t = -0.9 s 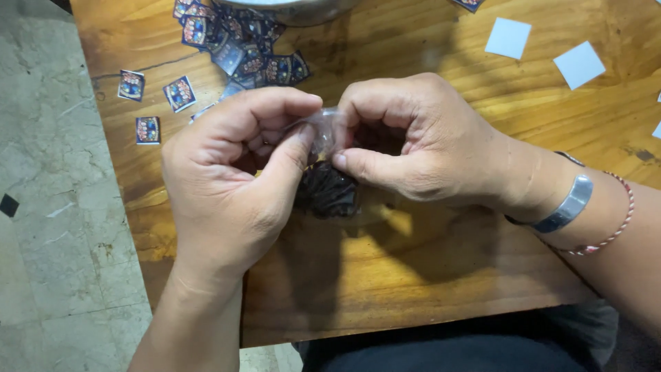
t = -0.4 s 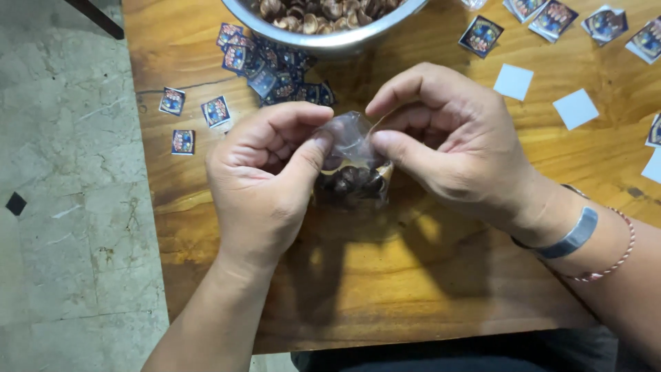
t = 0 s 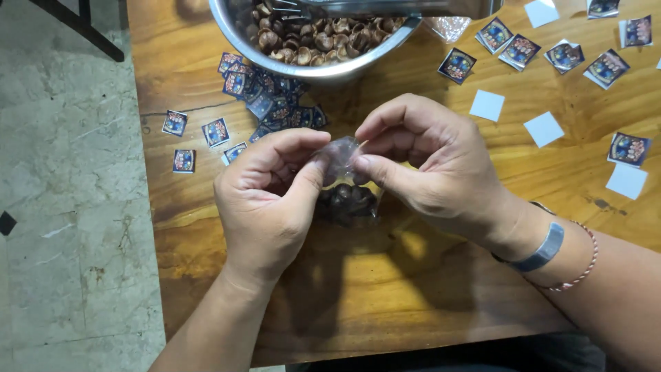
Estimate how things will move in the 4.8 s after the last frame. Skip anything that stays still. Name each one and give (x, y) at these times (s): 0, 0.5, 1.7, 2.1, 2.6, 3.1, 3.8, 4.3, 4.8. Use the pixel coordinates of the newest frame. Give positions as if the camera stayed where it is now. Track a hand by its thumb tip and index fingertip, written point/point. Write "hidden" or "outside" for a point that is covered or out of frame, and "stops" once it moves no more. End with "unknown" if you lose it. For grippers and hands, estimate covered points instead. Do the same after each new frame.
small clear bag of chocolate cereal: (346, 186) (346, 197) (360, 192) (369, 196) (376, 207) (388, 197) (394, 205) (387, 205) (386, 205)
left hand: (326, 154)/(325, 140) (346, 162)/(344, 146) (322, 174)/(332, 181) (353, 203)/(347, 175) (352, 224)/(352, 198) (363, 213)/(350, 200) (369, 205)/(382, 201) (361, 216)/(381, 197) (360, 213)/(379, 192)
right hand: (356, 165)/(362, 138) (350, 179)/(352, 143) (379, 155)/(370, 163) (380, 154)/(367, 165) (380, 164)/(365, 178) (382, 219)/(364, 194) (428, 230)/(400, 206) (575, 158)/(589, 119) outside

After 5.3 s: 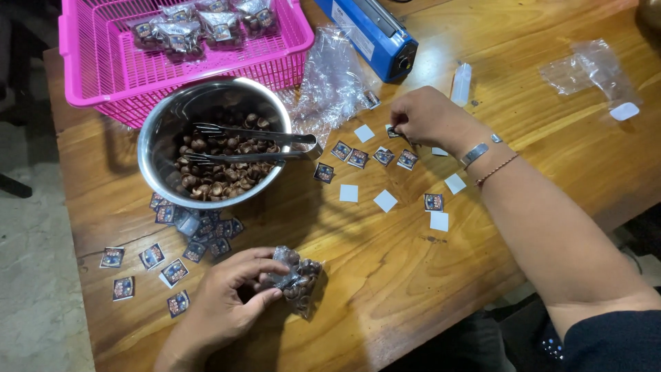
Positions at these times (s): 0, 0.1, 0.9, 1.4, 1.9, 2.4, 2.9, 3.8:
small clear bag of chocolate cereal: (294, 280) (295, 280) (294, 271) (304, 274) (301, 275) (304, 275) (312, 298) outside
small dark printed label sticker: (393, 130) (394, 133) (379, 162) (319, 263) (314, 277) (312, 280) hidden hidden
left hand: (278, 292)/(288, 273) (280, 293)/(288, 273) (281, 286)/(285, 265) (293, 289)/(294, 270) (290, 295)/(297, 280) (289, 294)/(298, 281) (288, 313)/(307, 307) (299, 292)/(308, 284)
right hand: (401, 128)/(397, 132) (405, 129)/(400, 135) (379, 172)/(386, 163) (318, 271)/(327, 271) (313, 279)/(323, 272) (311, 279)/(328, 263) (319, 281)/(312, 274) outside

